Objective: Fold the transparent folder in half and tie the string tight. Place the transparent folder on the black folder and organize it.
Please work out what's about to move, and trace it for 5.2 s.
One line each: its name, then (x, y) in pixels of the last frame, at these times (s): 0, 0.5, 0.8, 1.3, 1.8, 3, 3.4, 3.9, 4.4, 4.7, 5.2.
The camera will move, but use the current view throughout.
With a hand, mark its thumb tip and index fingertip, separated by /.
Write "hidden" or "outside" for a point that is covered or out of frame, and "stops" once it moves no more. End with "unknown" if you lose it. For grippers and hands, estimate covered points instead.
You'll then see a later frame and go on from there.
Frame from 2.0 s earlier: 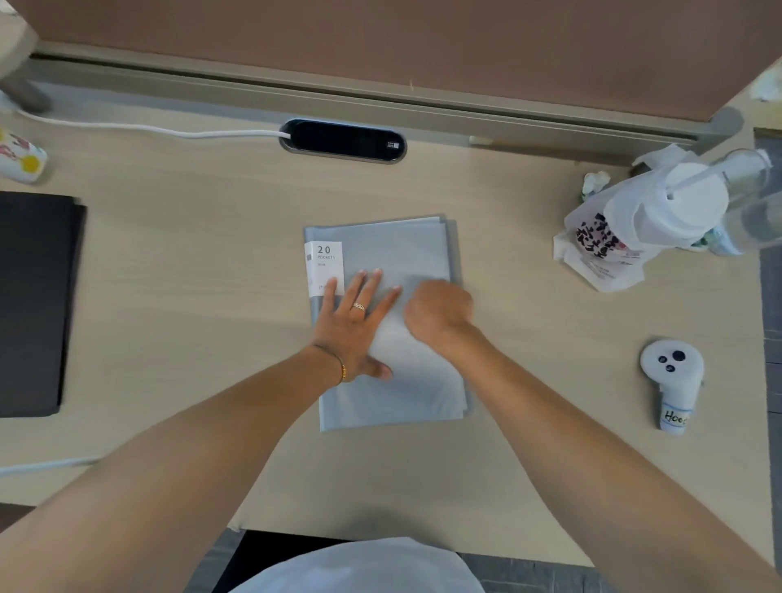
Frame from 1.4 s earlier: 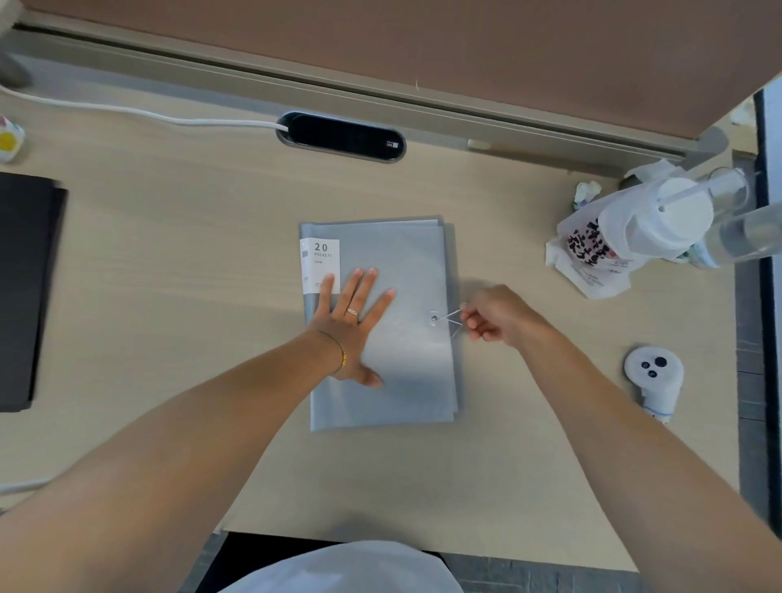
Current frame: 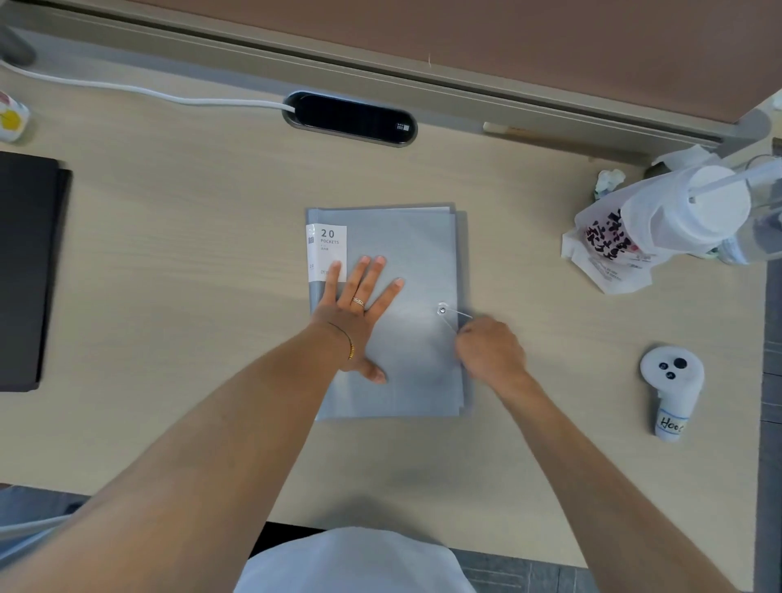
translucent gray-blue folder with string tie: (385, 312) (386, 310) (385, 310) (388, 307) (388, 308) (389, 307) (389, 307) (391, 311) (397, 313) (392, 320) (337, 304)
left hand: (386, 378)/(393, 273) (387, 377)/(393, 272) (387, 378)/(393, 271) (391, 374)/(395, 270) (391, 377)/(395, 270) (393, 373)/(396, 268) (394, 374)/(396, 269) (396, 372)/(401, 274) (359, 332)/(331, 278) (337, 312)/(323, 304) (264, 306)/(266, 288)
right hand: (465, 341)/(462, 343) (418, 294)/(421, 292) (459, 337)/(455, 343) (428, 288)/(430, 284) (456, 322)/(460, 334) (461, 305)/(455, 303) (465, 296)/(458, 303) (463, 308)/(456, 316) (457, 328)/(446, 315) (457, 337)/(445, 319) (405, 321)/(424, 286)

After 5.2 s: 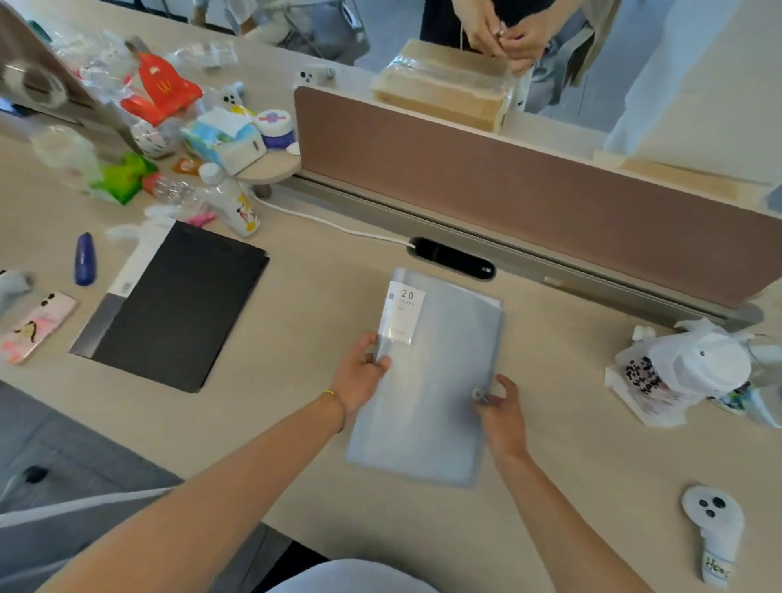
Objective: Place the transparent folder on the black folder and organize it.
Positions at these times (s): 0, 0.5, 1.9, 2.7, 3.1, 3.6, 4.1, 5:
translucent gray-blue folder with string tie: (429, 375) (261, 325) (206, 330) (286, 298) (288, 276) (405, 334) (513, 368) (535, 360)
black folder stack: (174, 304) (174, 304) (209, 346) (298, 276) (300, 234) (407, 345) (508, 377) (530, 368)
left hand: (384, 363)/(390, 350) (197, 302)/(200, 287) (176, 302)/(185, 315) (244, 323)/(245, 319) (246, 299)/(244, 273) (385, 317)/(372, 314) (501, 343)/(477, 342) (517, 335)/(485, 326)
right hand: (474, 403)/(491, 380) (319, 345)/(340, 326) (265, 349)/(290, 328) (324, 298)/(326, 272) (330, 286)/(333, 263) (468, 352)/(462, 335) (578, 394)/(570, 376) (592, 379)/(585, 367)

